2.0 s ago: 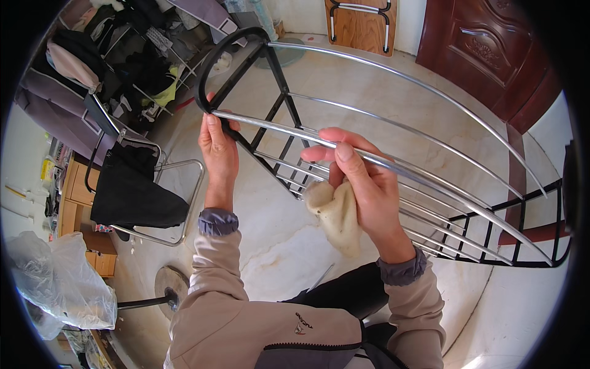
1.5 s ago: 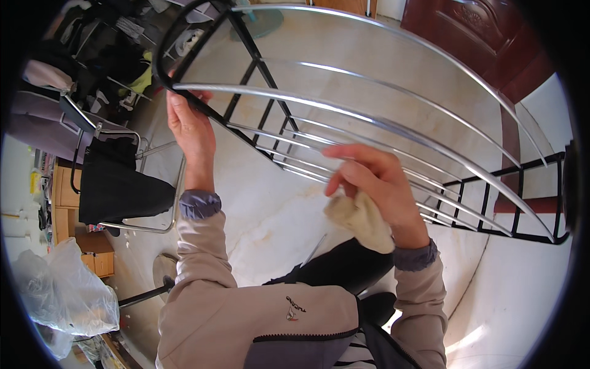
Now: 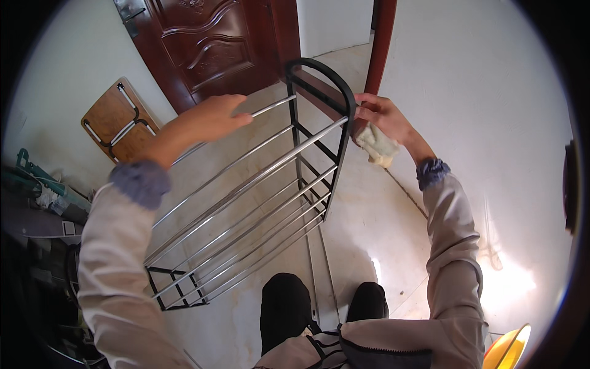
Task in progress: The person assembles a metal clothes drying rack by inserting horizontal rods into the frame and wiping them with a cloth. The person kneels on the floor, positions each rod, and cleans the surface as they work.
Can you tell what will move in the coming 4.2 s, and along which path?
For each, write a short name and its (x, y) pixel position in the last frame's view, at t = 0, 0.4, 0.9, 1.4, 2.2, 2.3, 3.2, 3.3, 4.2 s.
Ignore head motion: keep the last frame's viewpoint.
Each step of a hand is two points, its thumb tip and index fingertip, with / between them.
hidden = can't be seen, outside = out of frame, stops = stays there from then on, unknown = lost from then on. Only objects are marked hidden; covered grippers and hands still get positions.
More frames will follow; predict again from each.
black-framed metal rack with chrome rods: (258, 198) (251, 193) (248, 196) (248, 197) (246, 200) (246, 204) (238, 211) (237, 213) (234, 216)
pale yellow cloth: (376, 145) (335, 119) (315, 123) (313, 126) (312, 131) (316, 133) (355, 183) (350, 182) (357, 189)
chrome rod: (195, 148) (174, 148) (172, 139) (170, 139) (166, 142) (134, 172) stops
left hand: (250, 118)/(243, 97) (254, 119)/(254, 115) (241, 105)/(243, 103) (237, 104)/(239, 104) (245, 108)/(247, 96) (242, 104)/(243, 79) (118, 316)/(123, 302) (117, 312)/(121, 297) (129, 313)/(130, 302)
right hand: (358, 112)/(350, 99) (305, 94)/(297, 80) (301, 107)/(291, 94) (298, 107)/(298, 104) (288, 104)/(288, 101) (298, 108)/(294, 99) (355, 161)/(346, 160) (349, 158)/(338, 160) (361, 165)/(350, 170)

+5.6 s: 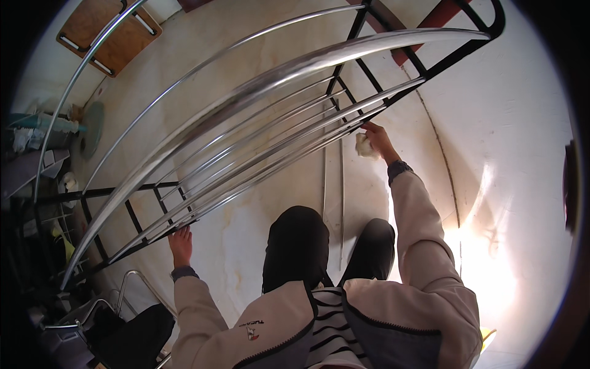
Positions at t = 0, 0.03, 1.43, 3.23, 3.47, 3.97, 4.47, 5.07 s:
black-framed metal rack with chrome rods: (244, 125) (243, 127) (222, 147) (232, 118) (234, 99) (248, 92) (242, 94) (239, 94)
pale yellow cloth: (365, 146) (365, 145) (369, 155) (323, 164) (341, 142) (336, 136) (324, 144) (294, 168)
left hand: (166, 228)/(182, 223) (166, 228)/(182, 223) (195, 229)/(190, 218) (195, 222)/(194, 218) (190, 221)/(191, 221) (191, 229)/(188, 229) (187, 225)/(188, 228) (188, 224)/(190, 230)
right hand: (366, 133)/(361, 124) (365, 133)/(360, 124) (382, 144)/(371, 142) (329, 156)/(329, 154) (350, 136)/(355, 140) (347, 129)/(351, 133) (329, 135)/(335, 138) (290, 158)/(297, 160)

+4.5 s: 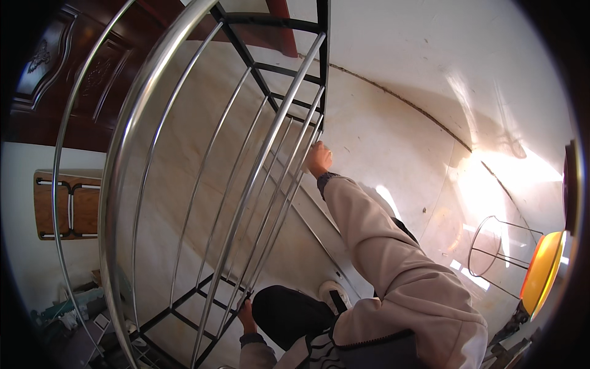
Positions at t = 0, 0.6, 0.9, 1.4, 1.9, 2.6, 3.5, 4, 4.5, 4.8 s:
black-framed metal rack with chrome rods: (217, 166) (214, 168) (206, 175) (198, 199) (187, 213) (181, 221) (192, 228) (189, 225) (193, 227) (186, 227)
pale yellow cloth: (309, 159) (299, 198) (290, 210) (281, 243) hidden hidden hidden (270, 264) (269, 266) (269, 278)
left hand: (246, 299)/(249, 301) (247, 298)/(251, 302) (253, 299)/(257, 303) (258, 296)/(260, 298) (259, 294)/(261, 294) (258, 288)/(257, 286) (257, 290)/(254, 286) stops
right hand: (307, 148)/(315, 147) (289, 192)/(297, 190) (284, 202)/(292, 198) (274, 238)/(282, 235) (262, 273)/(270, 270) (274, 288)/(276, 281) (242, 266)/(242, 262) (254, 281)/(252, 277) (260, 284)/(259, 282) (262, 275)/(263, 274)

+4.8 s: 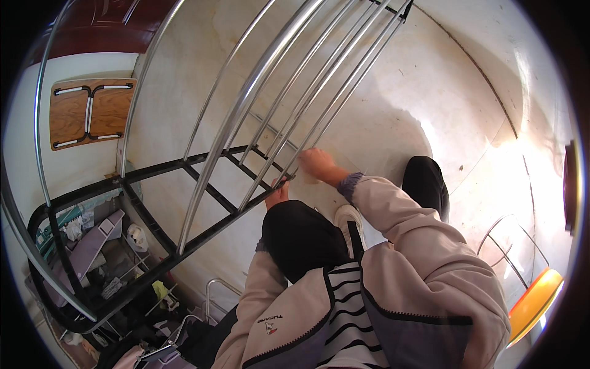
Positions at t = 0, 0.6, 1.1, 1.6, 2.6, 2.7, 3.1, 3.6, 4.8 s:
black-framed metal rack with chrome rods: (230, 97) (230, 95) (222, 92) (222, 93) (248, 70) (248, 64) (245, 61) (243, 57) (253, 48)
pale yellow cloth: (308, 173) (290, 165) (316, 182) (301, 184) (360, 108) (352, 106) (323, 141) (343, 103) (376, 118)
left hand: (288, 182)/(286, 178) (285, 182)/(283, 179) (287, 183)/(286, 180) (286, 183)/(283, 180) (283, 184)/(281, 181) (283, 185)/(281, 182) (285, 183)/(282, 179) (281, 189)/(280, 186) (279, 195)/(284, 191)
right hand: (302, 166)/(303, 166) (287, 164)/(285, 156) (304, 185)/(303, 182) (296, 169)/(295, 171) (366, 98)/(371, 98) (358, 94)/(361, 92) (316, 132)/(316, 129) (344, 87)/(343, 89) (387, 104)/(377, 104)

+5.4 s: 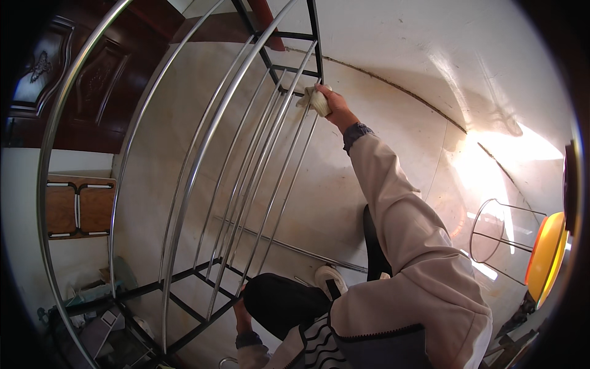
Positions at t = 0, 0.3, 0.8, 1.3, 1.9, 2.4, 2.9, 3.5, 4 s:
black-framed metal rack with chrome rods: (203, 161) (206, 164) (209, 168) (213, 167) (205, 168) (199, 170) (192, 209) (194, 221) (195, 219)
pale yellow cloth: (315, 101) (310, 120) (281, 202) (265, 258) (331, 108) (284, 199) (296, 222) (270, 275) (254, 263)
left hand: (244, 293)/(246, 287) (245, 294)/(245, 288) (243, 294)/(246, 289) (245, 294)/(247, 290) (248, 295)/(249, 290) (247, 290)/(250, 285) (254, 288)/(253, 285) stops
right hand: (318, 86)/(313, 89) (308, 107)/(306, 108) (273, 195)/(272, 191) (258, 257)/(258, 251) (325, 122)/(315, 111) (287, 221)/(276, 218) (302, 224)/(300, 213) (272, 271)/(264, 265) (257, 264)/(253, 253)

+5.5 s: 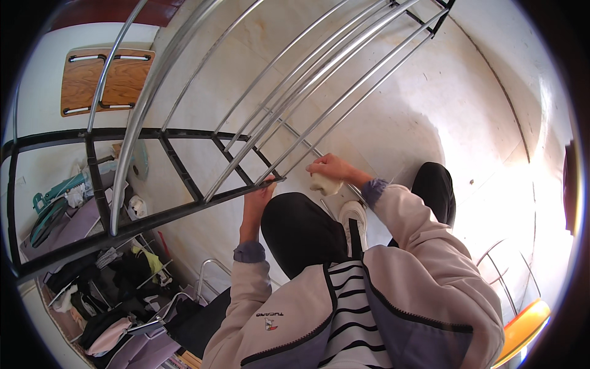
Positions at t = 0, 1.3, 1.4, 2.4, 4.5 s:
black-framed metal rack with chrome rods: (235, 88) (236, 86) (237, 87) (259, 47) (318, 45)
pale yellow cloth: (324, 183) (283, 137) (291, 132) (351, 131) (442, 94)
left hand: (275, 183)/(274, 180) (274, 182)/(272, 178) (274, 182)/(272, 179) (265, 184)/(265, 180) (249, 189)/(246, 185)
right hand: (307, 169)/(311, 174) (273, 158)/(273, 153) (273, 153)/(273, 149) (354, 120)/(351, 110) (445, 82)/(446, 74)

